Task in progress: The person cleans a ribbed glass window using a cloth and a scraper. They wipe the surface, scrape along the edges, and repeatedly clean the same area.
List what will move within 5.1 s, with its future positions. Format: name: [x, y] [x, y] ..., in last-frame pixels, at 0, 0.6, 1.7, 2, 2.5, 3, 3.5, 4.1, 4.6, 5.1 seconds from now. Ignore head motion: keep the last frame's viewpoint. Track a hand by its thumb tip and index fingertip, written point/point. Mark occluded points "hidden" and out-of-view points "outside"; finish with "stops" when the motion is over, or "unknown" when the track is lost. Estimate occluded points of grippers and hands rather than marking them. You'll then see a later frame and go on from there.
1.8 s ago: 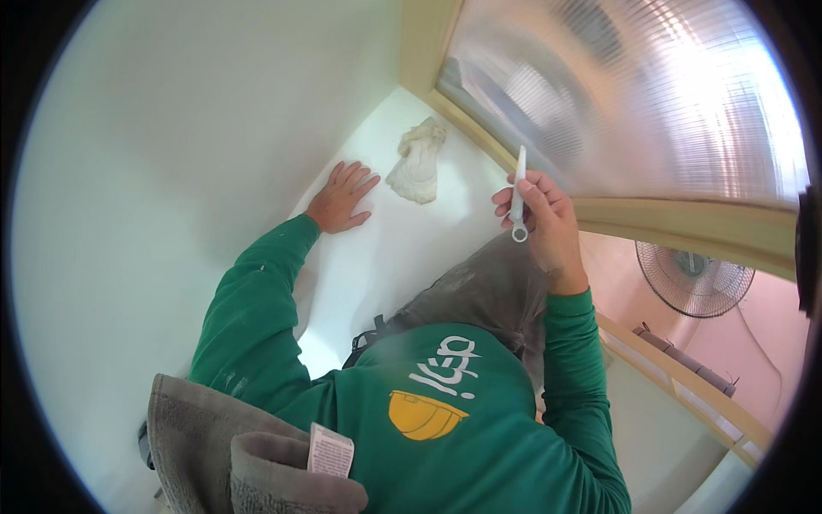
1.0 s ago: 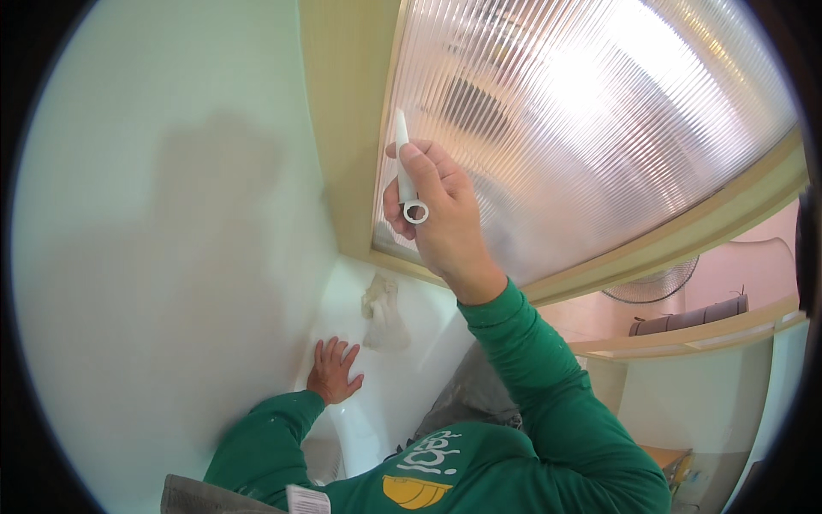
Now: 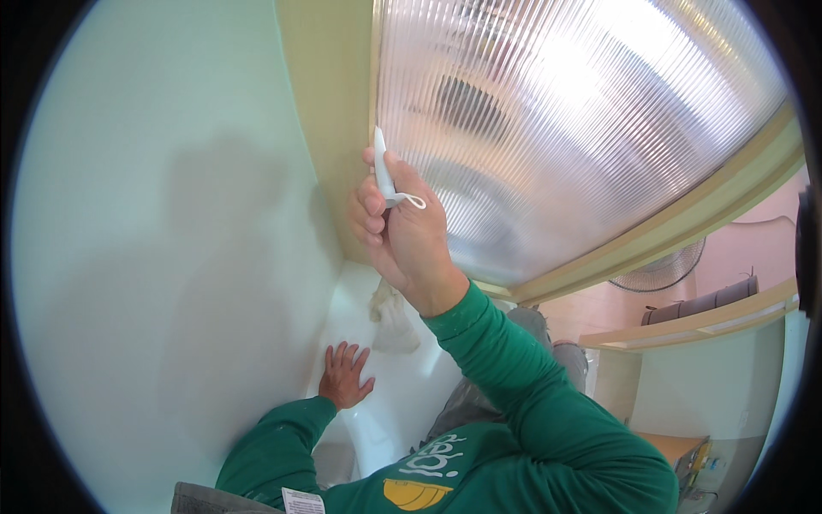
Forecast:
white plastic nozzle scraper: [383, 167] [402, 160] [393, 134] [384, 125] [387, 135] [385, 141] [389, 129] [381, 155] [381, 172] [409, 176]
right hand: [398, 143]/[365, 150] [415, 142]/[387, 145] [387, 151]/[401, 165] [388, 146]/[404, 164] [389, 148]/[406, 168] [390, 147]/[407, 169] [392, 146]/[408, 167] [388, 170]/[404, 187] [388, 183]/[402, 196] [419, 193]/[410, 200]

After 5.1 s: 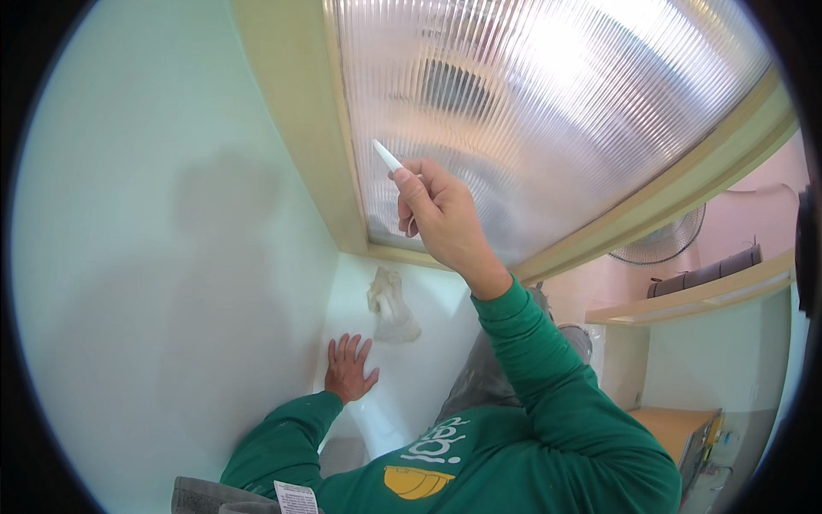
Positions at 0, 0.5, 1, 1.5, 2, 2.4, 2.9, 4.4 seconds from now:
white plastic nozzle scraper: [390, 161] [379, 186] [367, 181] [362, 177] [363, 182] [360, 179] [358, 178] [367, 209]
right hand: [402, 177]/[395, 186] [389, 195]/[385, 204] [374, 192]/[378, 201] [366, 193]/[372, 203] [360, 197]/[370, 200] [358, 196]/[365, 195] [356, 193]/[355, 202] [372, 204]/[358, 215]

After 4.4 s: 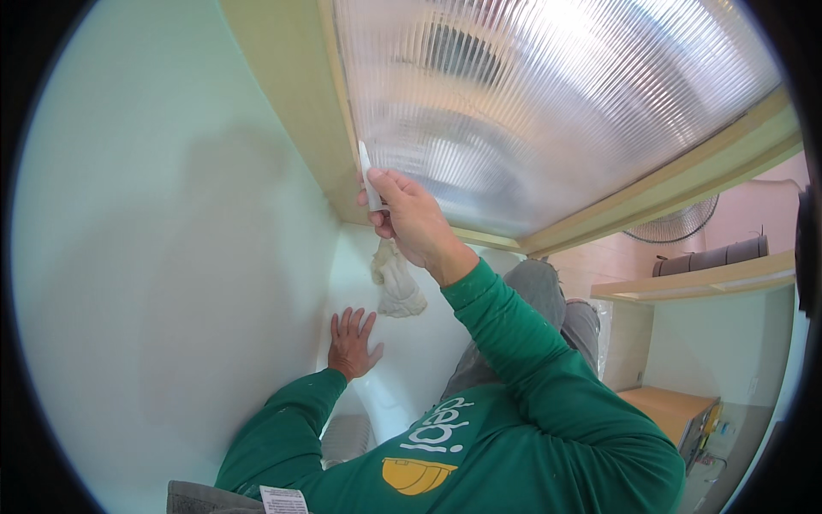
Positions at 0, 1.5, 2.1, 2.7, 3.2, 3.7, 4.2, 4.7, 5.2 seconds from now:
white plastic nozzle scraper: [369, 177] [358, 148] [357, 148] [352, 144] [356, 153] [356, 149] [349, 127] [347, 103] [352, 112]
right hand: [374, 172]/[359, 184] [369, 154]/[350, 171] [363, 157]/[345, 173] [360, 153]/[339, 170] [361, 158]/[341, 175] [361, 157]/[341, 176] [357, 133]/[332, 153] [355, 116]/[331, 139] [357, 113]/[335, 137]

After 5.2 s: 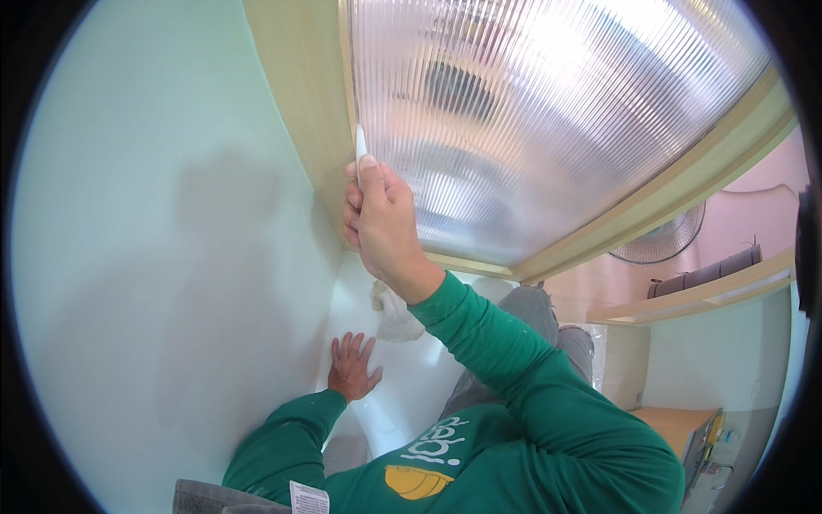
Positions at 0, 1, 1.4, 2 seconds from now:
white plastic nozzle scraper: [361, 146] [353, 61] [358, 97] [351, 63]
right hand: [366, 147]/[345, 168] [361, 73]/[336, 98] [367, 102]/[342, 128] [361, 81]/[337, 107]

